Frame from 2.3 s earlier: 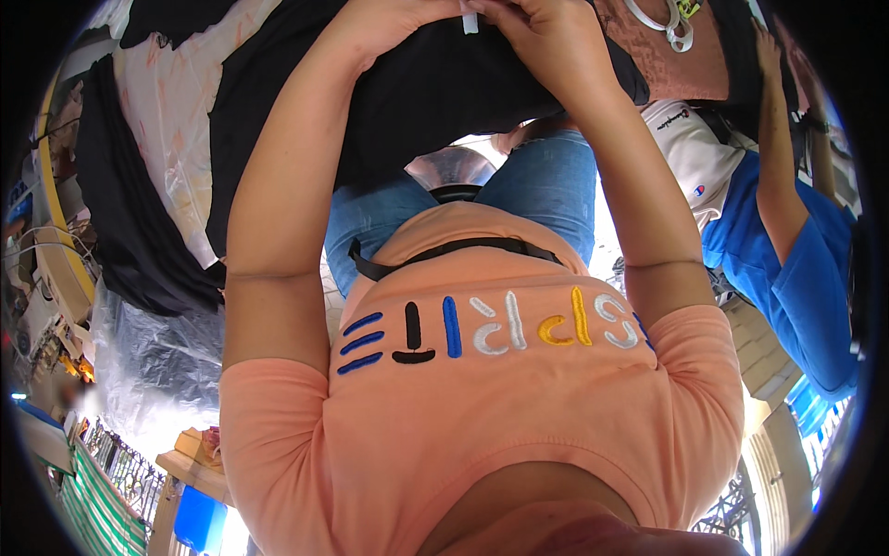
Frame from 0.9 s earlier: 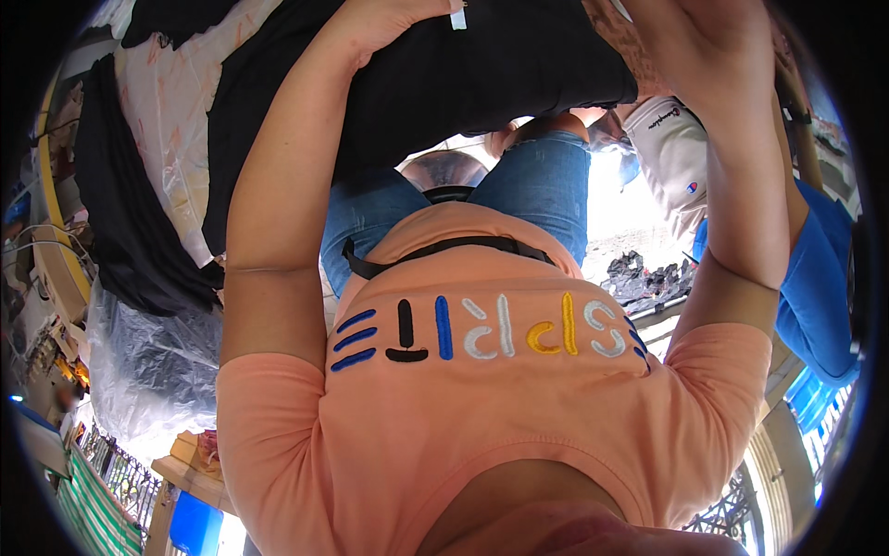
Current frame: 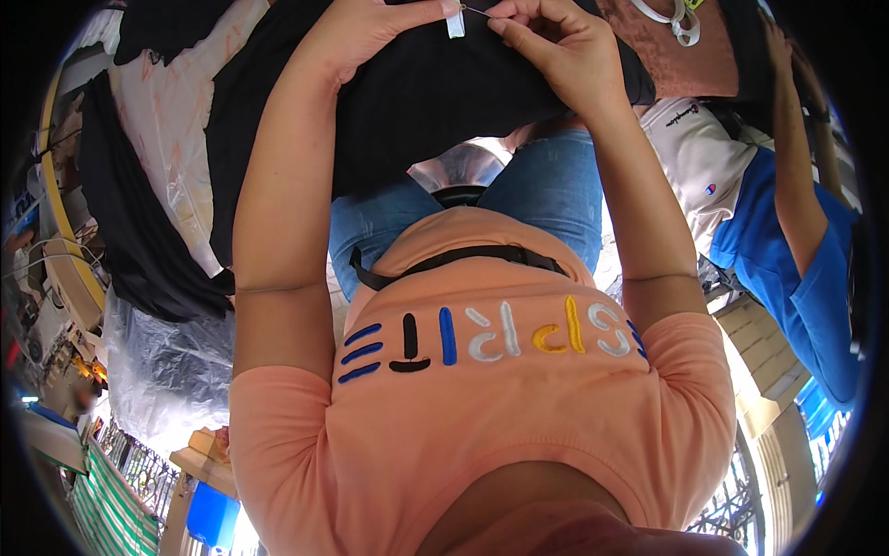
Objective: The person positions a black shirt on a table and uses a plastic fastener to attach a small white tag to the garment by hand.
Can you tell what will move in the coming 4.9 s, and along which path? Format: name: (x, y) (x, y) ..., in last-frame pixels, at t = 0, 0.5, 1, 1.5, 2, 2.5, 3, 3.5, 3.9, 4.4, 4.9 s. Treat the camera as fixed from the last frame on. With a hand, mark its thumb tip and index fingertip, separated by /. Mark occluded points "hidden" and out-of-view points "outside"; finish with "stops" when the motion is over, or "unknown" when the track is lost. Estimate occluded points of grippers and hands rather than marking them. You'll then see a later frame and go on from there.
right hand: (496, 26)/(494, 21) (499, 25)/(492, 17) (500, 25)/(491, 17) (499, 22)/(492, 16) (495, 19)/(489, 12) (479, 3)/outside outside outside outside outside outside

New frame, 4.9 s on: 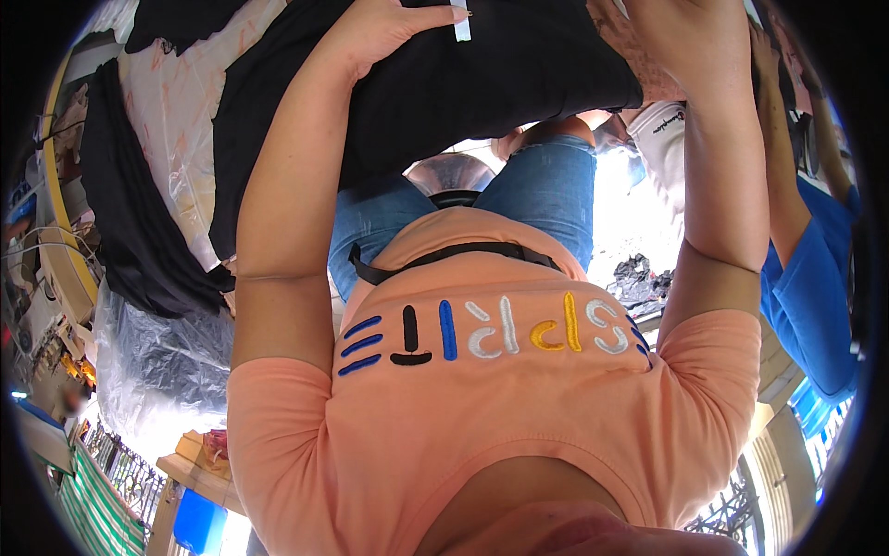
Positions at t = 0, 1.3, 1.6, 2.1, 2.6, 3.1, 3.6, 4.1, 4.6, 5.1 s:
thin needle-like fastener: hidden hidden (489, 19) (476, 25) (474, 22) (472, 22) (463, 11) hidden hidden hidden
right hand: outside outside (503, 29)/(499, 24) (500, 36)/(491, 24) (499, 35)/(491, 23) (498, 34)/(489, 24) (479, 11)/(484, 8) outside outside outside

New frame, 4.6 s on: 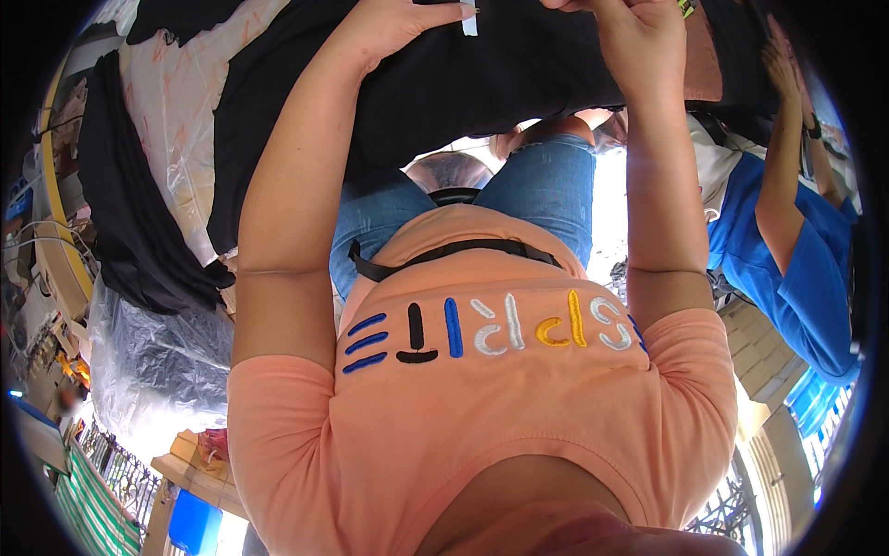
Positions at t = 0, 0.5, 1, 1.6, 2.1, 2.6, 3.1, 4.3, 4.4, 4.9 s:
left hand: (469, 10)/(465, 14) (466, 12)/(464, 16) (467, 12)/(463, 16) (463, 14)/(459, 15) (462, 13)/(461, 12) (466, 13)/(463, 14) (458, 16)/(454, 20) (463, 9)/(451, 3) (464, 9)/(452, 1) (452, 3)/outside
right hand: outside outside outside outside outside outside (501, 35)/(492, 26) (486, 21)/(502, 16) (483, 19)/(502, 14) outside

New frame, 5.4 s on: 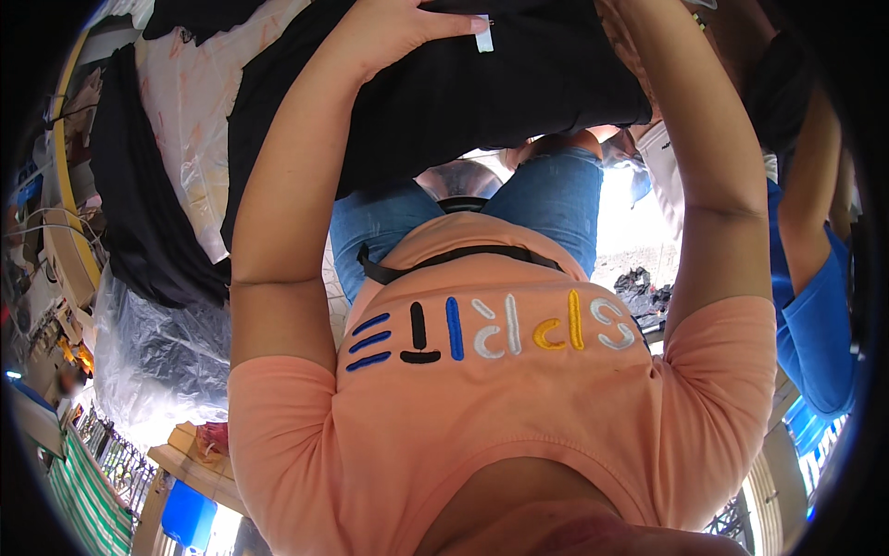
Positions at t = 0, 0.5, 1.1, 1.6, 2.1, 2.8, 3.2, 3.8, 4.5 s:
black shirt: (451, 97) (452, 96) (437, 96) (420, 50) (449, 36) (443, 90) (437, 84) (431, 87) (421, 72)
left hand: (475, 29)/(464, 23) (478, 29)/(465, 27) (487, 31)/(482, 20) (448, 6)/(503, 47) unknown

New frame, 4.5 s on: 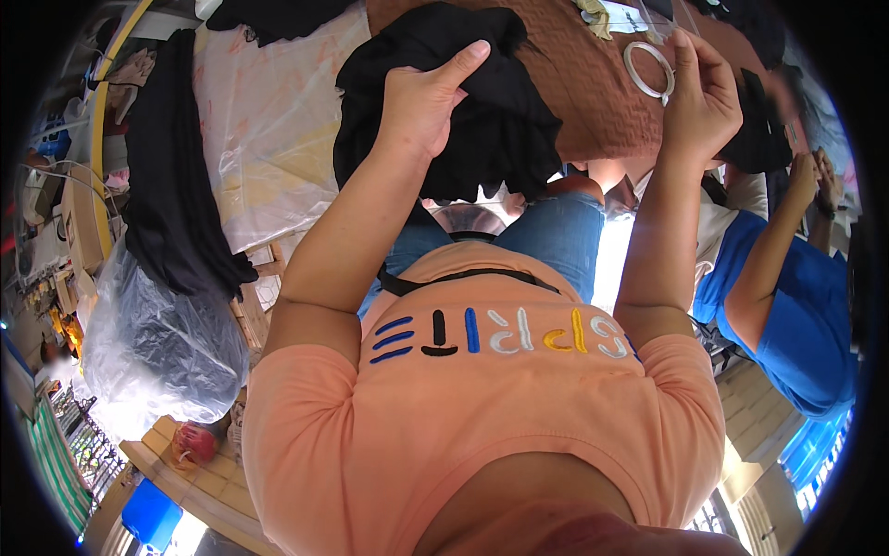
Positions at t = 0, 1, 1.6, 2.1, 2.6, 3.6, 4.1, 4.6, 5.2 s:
left hand: (485, 46)/(471, 62) (491, 58)/(489, 89) (492, 62)/(484, 98) (493, 64)/(484, 102) (491, 69)/(493, 82) (492, 66)/(492, 81) (499, 66)/(489, 98) (515, 73)/(506, 84) (513, 70)/(505, 67)
right hand: (680, 37)/(680, 33) (522, 95)/(511, 75) (520, 100)/(508, 76) (519, 99)/(508, 76) (523, 103)/(506, 79) (516, 96)/(508, 88) (515, 92)/(507, 85) (538, 76)/(536, 61) (540, 77)/(532, 72)

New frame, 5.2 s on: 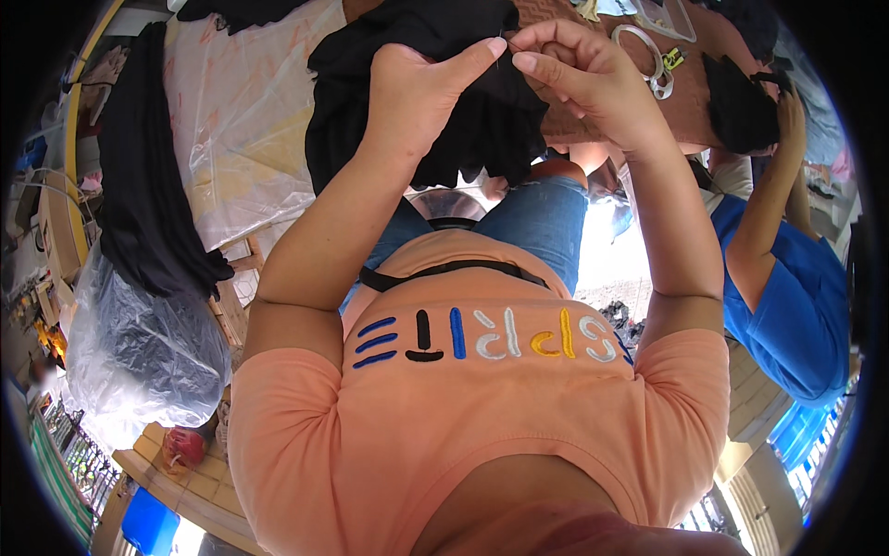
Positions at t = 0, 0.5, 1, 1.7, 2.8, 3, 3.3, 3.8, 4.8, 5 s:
thin needle-like fastener: (501, 56) (518, 47) (489, 49) (487, 48) (468, 51) (490, 65) (485, 44) (479, 38) outside hidden
left hand: (500, 50)/(490, 48) (512, 58)/(497, 48) (484, 29)/(482, 14) (478, 20)/(481, 2) (470, 35)/(476, 32) (480, 43)/(487, 34) (470, 24)/(480, 19) (459, 15)/(477, 18) (512, 66)/(500, 65) (512, 66)/(502, 58)
right hand: (528, 58)/(519, 54) (526, 26)/(529, 25) (544, 29)/(545, 18) (507, 104)/(506, 90) (518, 115)/(513, 99) (524, 114)/(516, 97) (528, 124)/(518, 106) (514, 71)/(522, 31) outside outside

